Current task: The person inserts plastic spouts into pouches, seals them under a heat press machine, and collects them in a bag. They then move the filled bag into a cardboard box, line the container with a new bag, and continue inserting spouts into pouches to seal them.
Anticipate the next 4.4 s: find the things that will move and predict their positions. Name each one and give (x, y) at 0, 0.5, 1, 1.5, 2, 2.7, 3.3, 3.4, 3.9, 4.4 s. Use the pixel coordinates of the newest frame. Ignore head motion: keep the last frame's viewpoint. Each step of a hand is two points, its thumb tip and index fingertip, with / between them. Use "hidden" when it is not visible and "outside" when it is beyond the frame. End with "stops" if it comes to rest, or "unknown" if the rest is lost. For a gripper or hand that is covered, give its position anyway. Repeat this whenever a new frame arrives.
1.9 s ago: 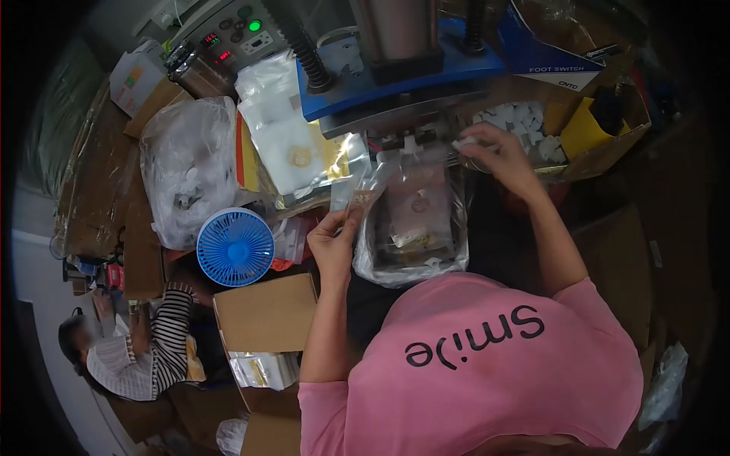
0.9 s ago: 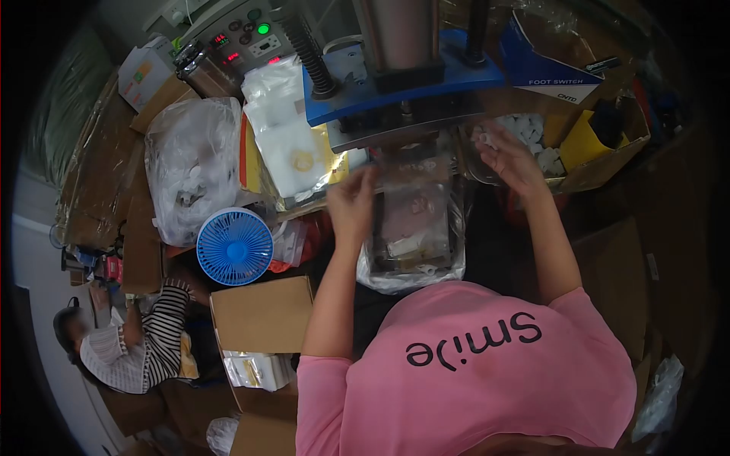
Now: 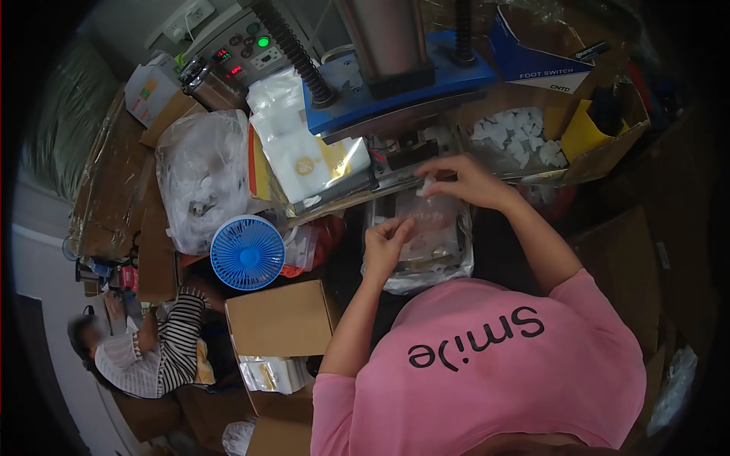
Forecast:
clear pouch with gold print: (428, 222) (429, 197) (427, 193) hidden hidden hidden hidden hidden hidden hidden
clear pouch with gold print: (310, 163) (310, 163) (338, 186) (428, 225) (433, 194) (428, 189) hidden hidden hidden hidden
clear pouch with gold print: hidden hidden (309, 163) (309, 163) (309, 163) (354, 191) (424, 220) (425, 218) (437, 214) (439, 207)
white plastic spout: hidden hidden (500, 138) (428, 184) hidden hidden hidden hidden hidden hidden
white plastic spout: hidden hidden hidden hidden hidden (489, 140) (464, 152) (460, 155) (433, 169) (440, 177)
left hand: (412, 223)/(412, 225) (397, 172)/(399, 177) (340, 205)/(340, 204) (415, 219)/(415, 224) (406, 167)/(413, 172) (350, 212)/(348, 208) (412, 224)/(412, 224) (416, 222)/(416, 221) (423, 212)/(425, 213) (425, 208)/(427, 209)
right hand: (429, 203)/(420, 187) (514, 162)/(517, 153) (503, 149)/(499, 140) (432, 193)/(420, 179) (488, 137)/(484, 122) (493, 150)/(488, 135) (428, 191)/(431, 184) (432, 188)/(434, 182) (435, 161)/(437, 156) (435, 169)/(436, 166)

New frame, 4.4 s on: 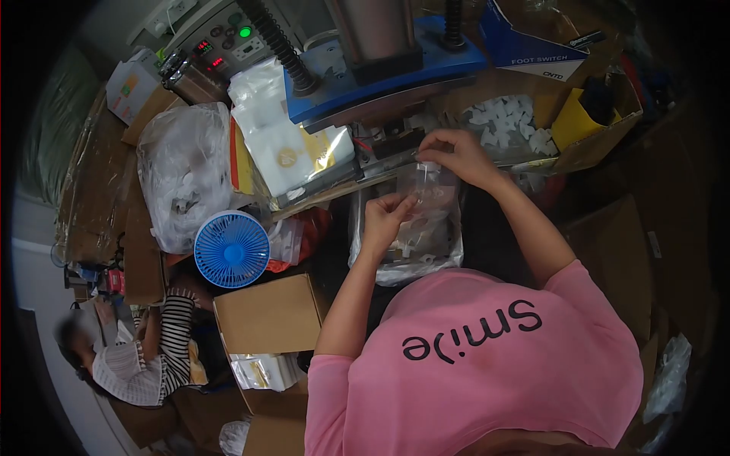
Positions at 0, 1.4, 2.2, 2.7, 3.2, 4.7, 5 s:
clear pouch with gold print: (428, 196) (415, 179) hidden hidden hidden hidden hidden
clear pouch with gold print: (293, 155) (311, 176) (419, 197) (412, 183) (412, 183) hidden hidden
clear pouch with gold print: hidden (292, 153) (292, 153) (292, 153) (359, 187) (414, 184) hidden
clear pouch with gold print: hidden hidden hidden hidden (294, 152) (353, 188) (412, 217)
white plastic spout: hidden (477, 126) (404, 136) hidden hidden hidden hidden
white plastic spout: hidden hidden hidden hidden hidden (444, 139) (411, 177)
left hand: (413, 197)/(415, 198) (316, 198)/(315, 192) (404, 174)/(405, 183) (345, 159)/(324, 143) (364, 204)/(361, 202) (363, 201)/(361, 204) (400, 211)/(398, 215)
right hand: (423, 157)/(424, 155) (481, 136)/(478, 123) (447, 146)/(441, 124) (484, 149)/(482, 140) (471, 149)/(466, 138) (446, 145)/(442, 132) (413, 183)/(407, 170)

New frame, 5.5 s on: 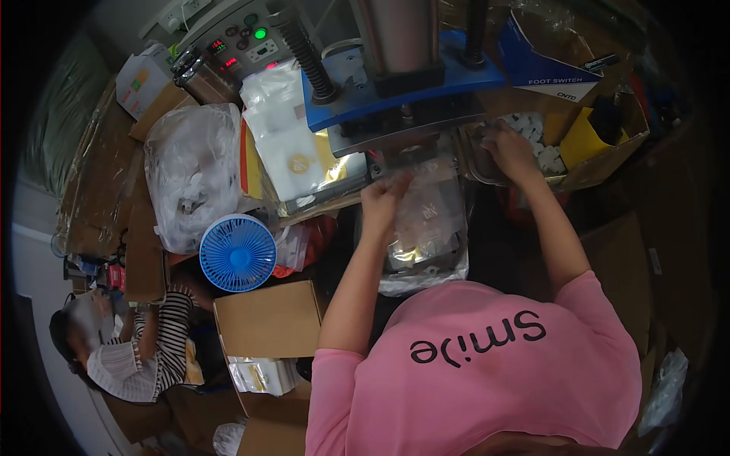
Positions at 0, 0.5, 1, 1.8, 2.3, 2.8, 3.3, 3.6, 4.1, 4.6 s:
clear pouch with gold print: (427, 205) (420, 190) hidden hidden hidden hidden hidden hidden hidden hidden
clear pouch with gold print: (303, 162) (349, 196) (421, 208) (419, 196) hidden hidden hidden hidden hidden hidden
clear pouch with gold print: hidden (304, 161) (304, 161) (330, 187) (425, 230) (423, 202) (421, 194) hidden hidden hidden
clear pouch with gold print: hidden hidden hidden (302, 161) (302, 161) (302, 161) (346, 194) (420, 219) (429, 197) (423, 192)
clear pouch with gold print: hidden hidden hidden hidden hidden hidden (302, 160) (302, 160) (302, 160) (334, 184)
white plastic spout: hidden (461, 151) (413, 158) hidden hidden hidden hidden hidden hidden hidden
white plastic spout: hidden hidden hidden (494, 133) (427, 187) hidden hidden hidden hidden hidden
white plastic spout: hidden hidden hidden hidden hidden hidden (466, 146) (422, 193) hidden hidden
left hand: (403, 172)/(405, 178) (351, 215)/(349, 217) (410, 197)/(413, 207) (332, 212)/(329, 208) (412, 221)/(410, 229) (400, 173)/(401, 176) (346, 213)/(345, 213) (404, 229)/(404, 230) (403, 173)/(409, 181) (334, 210)/(331, 208)
right hand: (488, 141)/(487, 133) (463, 155)/(459, 144) (439, 162)/(435, 145) (496, 139)/(493, 131) (431, 193)/(423, 178) (490, 142)/(489, 127) (471, 152)/(468, 139) (428, 201)/(423, 186) (498, 161)/(502, 151) (480, 154)/(482, 141)

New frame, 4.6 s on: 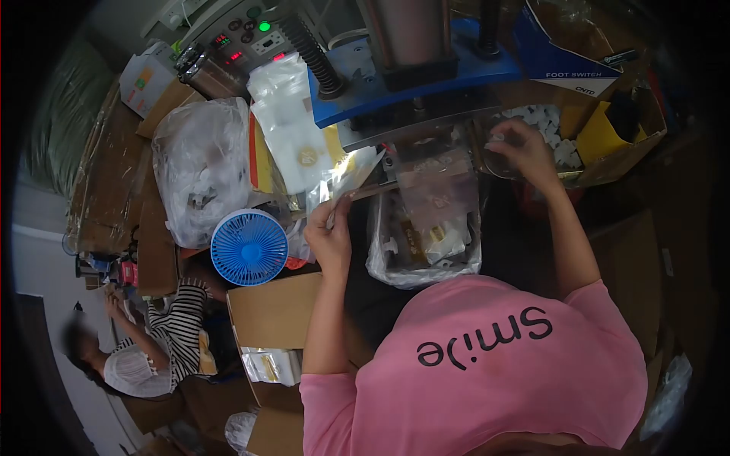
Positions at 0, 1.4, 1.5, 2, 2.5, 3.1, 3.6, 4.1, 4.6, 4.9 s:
clear pouch with gold print: (344, 178) (435, 183) (435, 183) hidden hidden hidden hidden hidden hidden hidden
clear pouch with gold print: (310, 153) (331, 174) (339, 182) (434, 214) (440, 189) (435, 179) hidden hidden hidden hidden
clear pouch with gold print: hidden hidden (311, 153) (311, 153) (311, 153) (337, 181) (432, 232) (442, 204) (428, 209) (428, 209)
clear pouch with gold print: hidden hidden hidden hidden hidden (311, 153) (311, 153) (311, 153) (335, 172) (351, 190)
white plastic spout: hidden hidden (510, 126) (447, 185) (421, 134) hidden hidden hidden hidden hidden
white plastic spout: hidden hidden hidden hidden hidden (497, 139) (433, 188) (429, 178) (425, 168) (423, 163)
left hand: (345, 204)/(343, 202) (346, 204)/(340, 190) (340, 204)/(339, 198) (423, 217)/(421, 219) (425, 173)/(428, 183) (345, 201)/(341, 192) (416, 223)/(418, 223) (412, 167)/(418, 173) (344, 199)/(340, 179) (355, 202)/(354, 194)
right hand: (495, 148)/(497, 134) (505, 137)/(506, 124) (511, 130)/(509, 119) (454, 183)/(444, 172) (514, 138)/(517, 128) (502, 147)/(498, 131) (437, 196)/(434, 182) (500, 161)/(502, 144) (490, 153)/(482, 141) (494, 151)/(488, 140)

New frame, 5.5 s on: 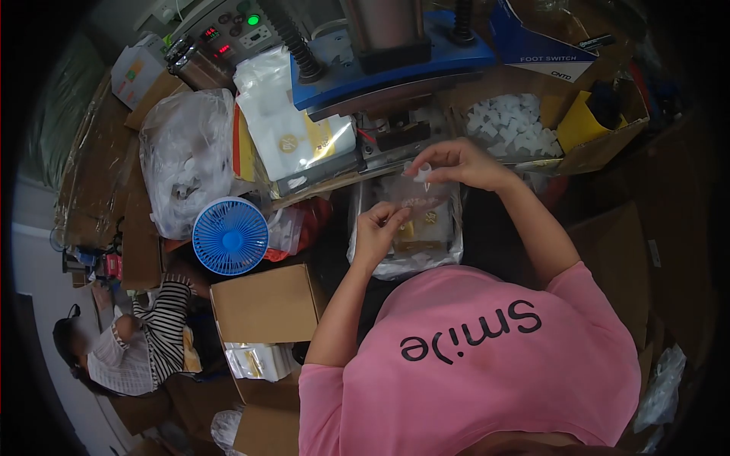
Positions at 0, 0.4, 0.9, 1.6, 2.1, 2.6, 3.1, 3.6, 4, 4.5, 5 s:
clear pouch with gold print: (417, 206) (432, 188) (423, 196) (421, 199) (418, 179) (400, 178) hidden hidden hidden hidden hidden
clear pouch with gold print: (295, 142) (295, 142) (295, 142) (295, 142) (295, 142) (301, 168) (405, 215) (423, 181) (410, 171) (410, 171) hidden
clear pouch with gold print: hidden hidden hidden hidden hidden hidden (295, 143) (295, 143) (285, 145) (315, 167) (385, 182)
white plastic spout: (423, 176) (434, 147) (426, 145) (419, 152) hidden hidden hidden hidden hidden hidden hidden
white plastic spout: hidden hidden hidden hidden hidden hidden (430, 175) (401, 123) (403, 126) (405, 130) hidden
left hand: (407, 211)/(405, 211) (418, 186)/(422, 191) (411, 193)/(414, 196) (410, 193)/(414, 199) (400, 156)/(404, 171) (324, 190)/(312, 179) (402, 218)/(402, 216) (397, 157)/(403, 168) (344, 167)/(320, 144) (307, 193)/(309, 173) (386, 201)/(385, 202)
right hand: (431, 179)/(414, 167) (441, 142)/(430, 136) (436, 138)/(429, 134) (427, 149)/(422, 144) (498, 150)/(500, 140) (490, 132)/(486, 123) (430, 181)/(423, 169) (480, 126)/(482, 106) (480, 121)/(480, 115) (485, 128)/(482, 120) (451, 147)/(445, 133)

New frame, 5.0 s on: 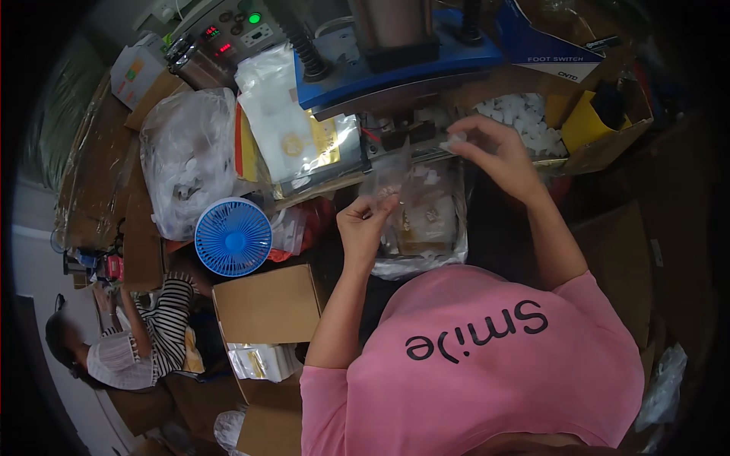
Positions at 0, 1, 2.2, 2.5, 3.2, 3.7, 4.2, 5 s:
clear pouch with gold print: (390, 182) (419, 180) hidden hidden hidden hidden hidden hidden
clear pouch with gold print: (299, 142) (299, 142) (428, 181) (422, 171) hidden hidden hidden hidden
clear pouch with gold print: hidden hidden (296, 141) (296, 141) (417, 202) (423, 205) (425, 185) hidden
clear pouch with gold print: hidden hidden hidden hidden (297, 141) (297, 141) (297, 141) (407, 203)
white plastic spout: hidden hidden hidden hidden (485, 122) (417, 161) hidden hidden
left hand: (391, 201)/(390, 203) (360, 146)/(349, 140) (398, 150)/(406, 157) (348, 162)/(319, 139) (396, 199)/(395, 200) (411, 200)/(413, 206) (400, 148)/(407, 156) (397, 211)/(394, 213)
right hand: (457, 148)/(452, 134) (493, 131)/(492, 119) (512, 135)/(515, 124) (491, 134)/(491, 130) (487, 132)/(486, 119) (421, 165)/(413, 150) (518, 145)/(522, 141) (427, 182)/(422, 166)

